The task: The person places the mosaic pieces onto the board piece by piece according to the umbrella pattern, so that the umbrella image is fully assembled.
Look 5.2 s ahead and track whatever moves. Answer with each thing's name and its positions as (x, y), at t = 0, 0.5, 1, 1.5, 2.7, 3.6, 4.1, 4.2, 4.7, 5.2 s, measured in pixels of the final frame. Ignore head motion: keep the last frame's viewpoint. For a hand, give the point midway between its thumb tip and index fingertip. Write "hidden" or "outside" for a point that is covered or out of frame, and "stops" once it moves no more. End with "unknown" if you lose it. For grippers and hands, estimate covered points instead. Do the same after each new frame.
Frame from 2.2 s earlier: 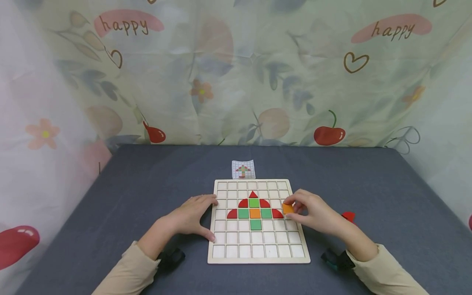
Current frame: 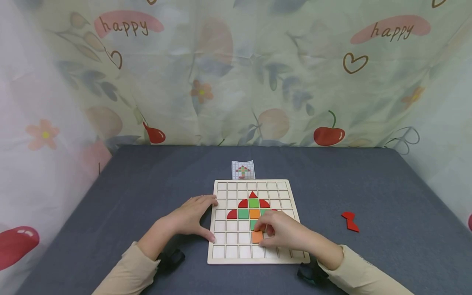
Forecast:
red quarter-circle mosaic tile: (349, 216) (349, 216) hidden hidden (345, 207) (334, 201) (315, 207) (310, 207) (294, 214) (283, 221)
right hand: (256, 235) (260, 231) (298, 208) (333, 210) (337, 208) (326, 198) (312, 200) (308, 202) (294, 210) (282, 218)

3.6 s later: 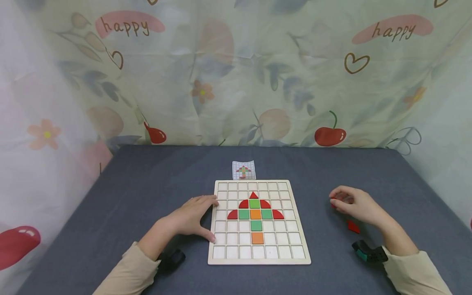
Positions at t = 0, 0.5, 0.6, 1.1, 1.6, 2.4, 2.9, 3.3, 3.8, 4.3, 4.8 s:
red quarter-circle mosaic tile: (335, 202) (316, 207) (311, 207) (295, 214) (283, 222) (269, 238) (261, 247) (258, 251) stops
right hand: (327, 199) (313, 201) (309, 202) (294, 210) (283, 218) (270, 232) (263, 241) (260, 244) (260, 245) (260, 246) (266, 238)

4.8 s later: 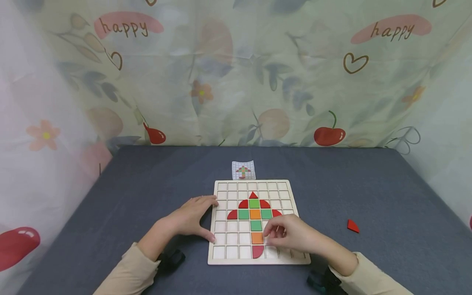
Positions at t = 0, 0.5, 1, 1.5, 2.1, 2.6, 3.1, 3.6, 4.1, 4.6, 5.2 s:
red quarter-circle mosaic tile: (353, 226) (353, 226) (353, 226) (350, 222) (336, 211) (319, 209) (305, 210) (289, 214) (276, 219) (262, 230) (251, 238)
right hand: (265, 238) (305, 209) (338, 217) (341, 221) (327, 211) (312, 209) (298, 209) (285, 213) (273, 218) (261, 228) (250, 235)

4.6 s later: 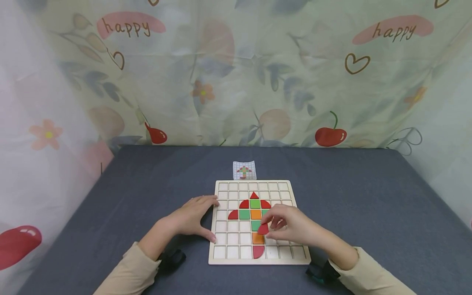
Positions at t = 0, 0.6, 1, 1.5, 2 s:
red quarter-circle mosaic tile: (263, 229) (252, 238) (248, 243) (247, 249) (246, 252)
right hand: (262, 228) (251, 235) (247, 239) (245, 244) (244, 246)

